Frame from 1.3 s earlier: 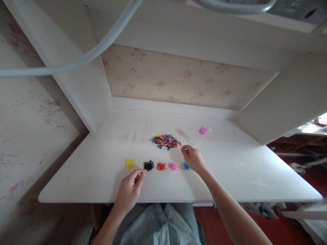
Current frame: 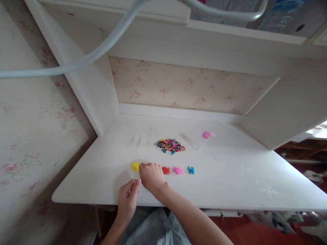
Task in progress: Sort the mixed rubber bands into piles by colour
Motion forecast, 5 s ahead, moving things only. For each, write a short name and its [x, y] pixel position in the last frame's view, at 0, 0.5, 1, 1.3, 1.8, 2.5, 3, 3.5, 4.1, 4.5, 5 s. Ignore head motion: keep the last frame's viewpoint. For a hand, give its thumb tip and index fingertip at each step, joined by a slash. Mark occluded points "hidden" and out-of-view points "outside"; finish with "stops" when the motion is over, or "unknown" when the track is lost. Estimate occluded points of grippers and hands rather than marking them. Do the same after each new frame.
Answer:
yellow rubber band: hidden hidden [157, 144] [156, 142] [150, 142] [136, 169] stops
left hand: [138, 181]/[134, 195] [150, 175]/[144, 186] [157, 145]/[155, 146] [157, 143]/[155, 145] [150, 142]/[149, 144] [136, 165]/[135, 167] [134, 178]/[132, 182] [137, 175]/[135, 175] [129, 173]/[120, 186] stops
right hand: [143, 170]/[143, 171] [182, 171]/[179, 174] [201, 174]/[197, 176] [202, 175]/[198, 176] [201, 175]/[198, 176] [199, 175]/[197, 176] [199, 175]/[197, 176] [200, 175]/[197, 176] [199, 163]/[197, 165] [187, 150]/[186, 148] [191, 148]/[189, 150]

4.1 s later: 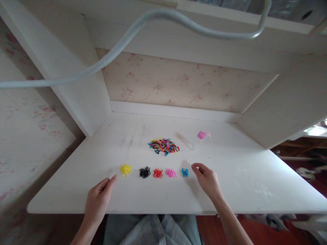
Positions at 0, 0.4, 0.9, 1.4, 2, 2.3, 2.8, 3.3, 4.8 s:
red rubber band: [178, 149] [179, 150] [182, 147] [160, 175] hidden hidden hidden hidden hidden
blue rubber band: hidden hidden hidden hidden hidden hidden [148, 169] [146, 169] [181, 168]
left hand: [116, 179]/[105, 194] [114, 180]/[102, 196] [115, 180]/[103, 196] [117, 181]/[105, 196] [127, 185]/[121, 197] [148, 182]/[152, 176] [149, 178]/[151, 177] [151, 177]/[149, 178] [183, 173]/[178, 177]
right hand: [193, 166]/[192, 168] [181, 151]/[180, 149] [185, 149]/[184, 151] [164, 177]/[162, 181] [174, 184]/[172, 183] [180, 186]/[177, 186] [179, 188]/[175, 186] [179, 188]/[176, 186] [189, 189]/[185, 187]

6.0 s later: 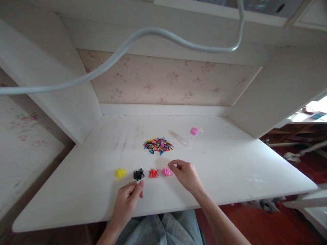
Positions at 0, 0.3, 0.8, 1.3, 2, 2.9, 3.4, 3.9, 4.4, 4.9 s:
blue rubber band: [161, 153] [161, 153] [164, 153] [183, 168] hidden hidden hidden hidden hidden hidden
blue rubber band: hidden hidden hidden hidden hidden hidden [144, 147] [143, 146] [180, 168] [181, 176]
left hand: [143, 183]/[140, 199] [143, 185]/[140, 201] [143, 185]/[141, 200] [145, 185]/[142, 201] [151, 163]/[148, 171] [147, 152]/[146, 154] [145, 148]/[145, 150] [143, 147]/[143, 149] [182, 172]/[182, 175] [169, 172]/[170, 172]
right hand: [170, 164]/[169, 167] [162, 157]/[162, 156] [167, 154]/[167, 160] [186, 170]/[184, 170] [190, 168]/[188, 170] [189, 169]/[187, 172] stops

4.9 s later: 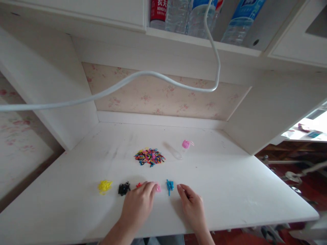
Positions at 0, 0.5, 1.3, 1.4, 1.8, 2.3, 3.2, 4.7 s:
blue rubber band: hidden hidden [154, 162] [157, 162] [175, 176] [175, 187] hidden hidden
left hand: [156, 187]/[156, 187] [113, 199]/[102, 219] [114, 201]/[102, 220] [114, 202]/[102, 220] [115, 203]/[103, 221] [119, 203]/[108, 219] [119, 204]/[109, 219] [132, 189]/[127, 198]
right hand: [179, 187]/[176, 189] [169, 181]/[167, 183] [154, 163]/[156, 167] [157, 163]/[158, 167] [177, 180]/[176, 182] [170, 195]/[171, 194] [178, 189]/[176, 190] [184, 191]/[186, 204]

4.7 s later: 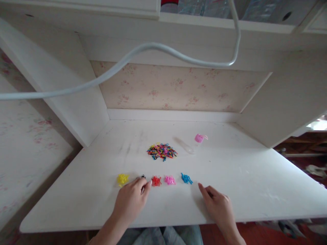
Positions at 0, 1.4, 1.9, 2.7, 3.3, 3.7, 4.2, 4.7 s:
blue rubber band: hidden hidden [151, 157] [149, 156] [147, 156] [147, 157] [153, 155] [189, 176]
left hand: [149, 182]/[145, 190] [153, 158]/[151, 159] [153, 158]/[151, 158] [147, 157]/[147, 158] [146, 156]/[145, 157] [145, 156]/[145, 157] [153, 157]/[155, 155] [190, 175]/[194, 174]

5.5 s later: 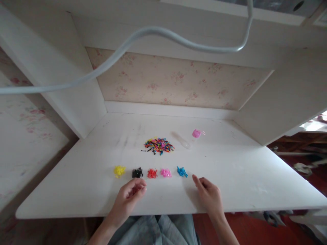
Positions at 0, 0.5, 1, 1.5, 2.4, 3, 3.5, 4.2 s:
blue rubber band: hidden hidden [165, 148] [171, 148] [184, 173] hidden hidden hidden
left hand: [145, 188]/[146, 188] [143, 190]/[142, 194] [144, 190]/[143, 194] [144, 189]/[144, 194] [146, 189]/[145, 192] [157, 178]/[158, 180] [162, 156]/[161, 158] [158, 151]/[156, 153]
right hand: [194, 177]/[196, 189] [167, 158]/[167, 157] [165, 150]/[167, 151] [172, 148]/[170, 149] [187, 175]/[185, 174] [196, 176]/[194, 177] stops

